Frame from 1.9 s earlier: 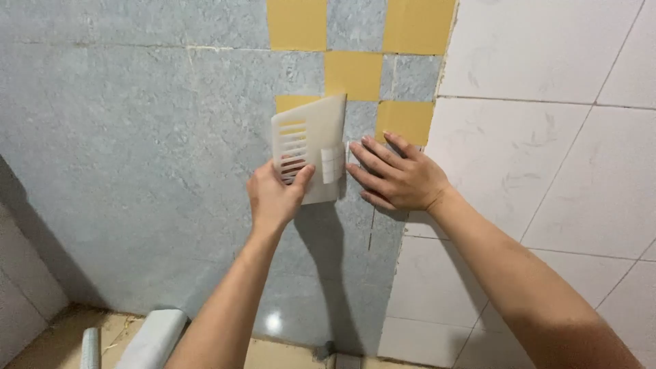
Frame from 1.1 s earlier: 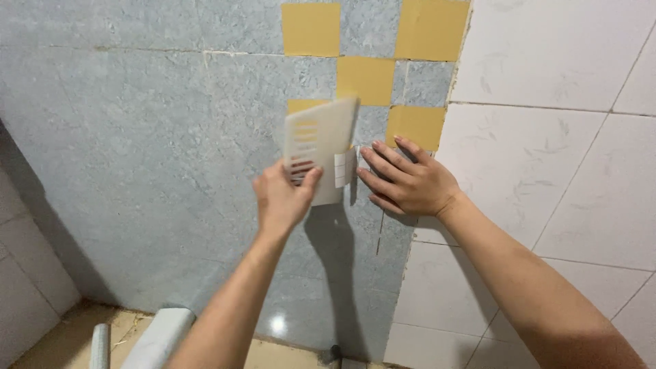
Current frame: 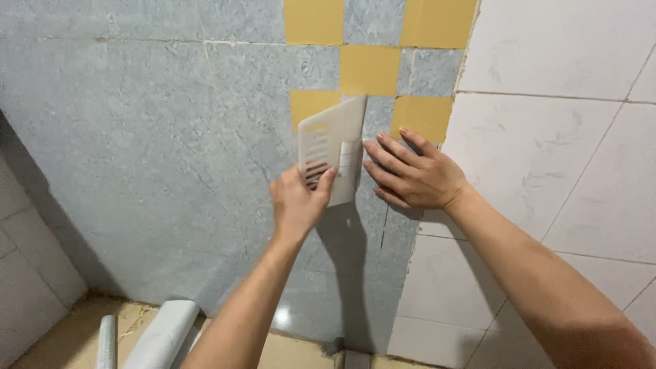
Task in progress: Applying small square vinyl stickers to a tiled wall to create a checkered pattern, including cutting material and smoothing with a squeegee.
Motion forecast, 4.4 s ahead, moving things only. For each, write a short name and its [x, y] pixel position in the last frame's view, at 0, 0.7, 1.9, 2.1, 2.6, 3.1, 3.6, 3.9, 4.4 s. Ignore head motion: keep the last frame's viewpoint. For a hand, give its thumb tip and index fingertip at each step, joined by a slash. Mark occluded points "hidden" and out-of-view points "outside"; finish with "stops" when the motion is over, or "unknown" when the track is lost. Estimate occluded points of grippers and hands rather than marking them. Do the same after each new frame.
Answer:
white slotted plastic squeegee: [331, 151] [333, 152] [328, 154] [335, 157] [328, 153] [306, 145] [320, 148] [311, 147] [309, 147]
left hand: [334, 173]/[324, 172] [335, 174]/[325, 172] [335, 176]/[316, 179] [338, 179]/[325, 183] [336, 174]/[317, 179] [310, 165]/[294, 168] [323, 169]/[306, 170] [316, 167]/[303, 167] [317, 170]/[305, 172]

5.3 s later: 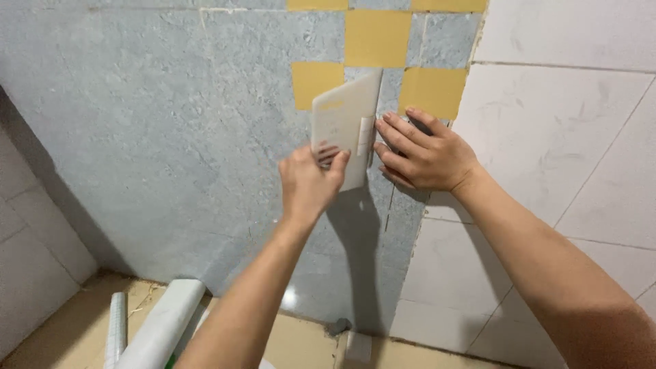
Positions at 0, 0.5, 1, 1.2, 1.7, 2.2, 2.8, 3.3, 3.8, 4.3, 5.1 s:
white slotted plastic squeegee: [343, 130] [305, 125] [338, 125] [331, 123] [338, 124] [341, 123] [330, 121] [317, 126] [312, 121] [306, 105] [337, 122]
left hand: [344, 154]/[334, 154] [312, 147]/[302, 145] [341, 148]/[328, 148] [336, 145]/[325, 146] [338, 143]/[329, 146] [343, 147]/[335, 147] [332, 145]/[324, 142] [322, 151]/[316, 149] [316, 143]/[309, 148] [307, 129]/[302, 147] [334, 144]/[322, 154]

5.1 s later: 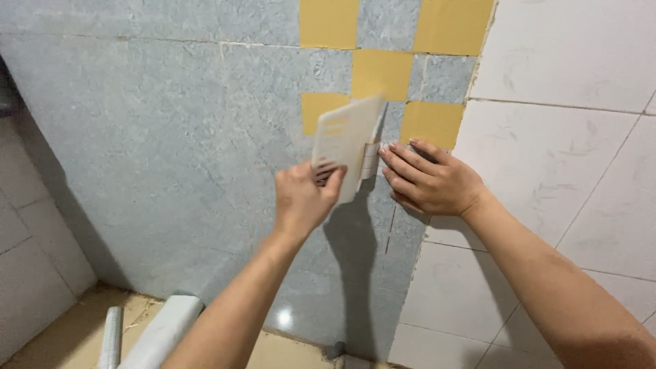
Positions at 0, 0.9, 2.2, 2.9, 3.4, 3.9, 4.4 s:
white slotted plastic squeegee: [345, 150] [332, 149] [347, 151] [341, 153] [346, 154] [361, 155] [365, 158]
small white sticker backing paper: [372, 160] [372, 160] [384, 159] [393, 160] [395, 160] [400, 160] [400, 158]
left hand: [343, 170]/[331, 179] [337, 169]/[328, 170] [346, 170]/[339, 173] [343, 173]/[336, 177] [346, 172]/[339, 174] [360, 177]/[351, 179] [364, 182]/[356, 183]

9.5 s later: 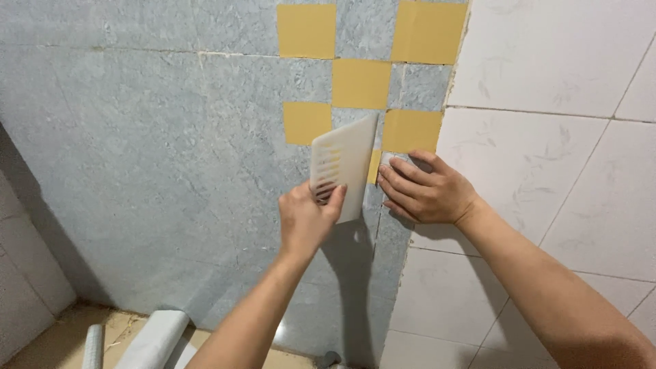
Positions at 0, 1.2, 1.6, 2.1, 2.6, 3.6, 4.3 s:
white slotted plastic squeegee: [341, 167] [333, 170] [273, 162] [309, 168] [331, 143] [337, 142] [344, 156]
left hand: [342, 188]/[333, 193] [341, 190]/[326, 195] [283, 179]/[273, 185] [315, 189]/[303, 192] [304, 166]/[313, 147] [327, 156]/[344, 126] [336, 163]/[352, 138]
right hand: [383, 196]/[379, 176] [382, 199]/[385, 182] [381, 196]/[386, 183] [382, 194]/[390, 186] [379, 201]/[381, 183] [380, 198]/[384, 179] [381, 196]/[392, 184]

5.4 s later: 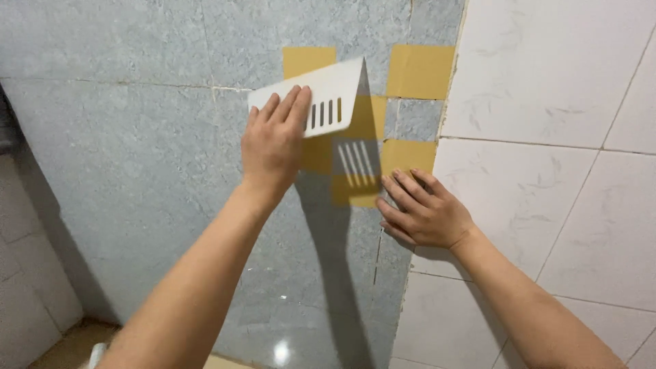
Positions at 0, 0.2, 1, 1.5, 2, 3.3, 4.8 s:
white slotted plastic squeegee: [308, 101] [307, 122] [311, 146] [318, 152] [382, 188] [395, 187] [360, 292]
small white sticker backing paper: hidden hidden [408, 236] [381, 327] hidden hidden outside
left hand: [299, 118]/[307, 87] [298, 133]/[310, 106] [298, 159]/[316, 131] [307, 168]/[324, 137] [370, 214]/[388, 184] [380, 202]/[401, 174] outside/[317, 336]
right hand: [380, 219]/[381, 198] [380, 220]/[380, 199] [382, 203]/[383, 165] [373, 184]/[383, 136] [403, 211]/[399, 176] [427, 206]/[410, 176] [385, 298]/[378, 266]

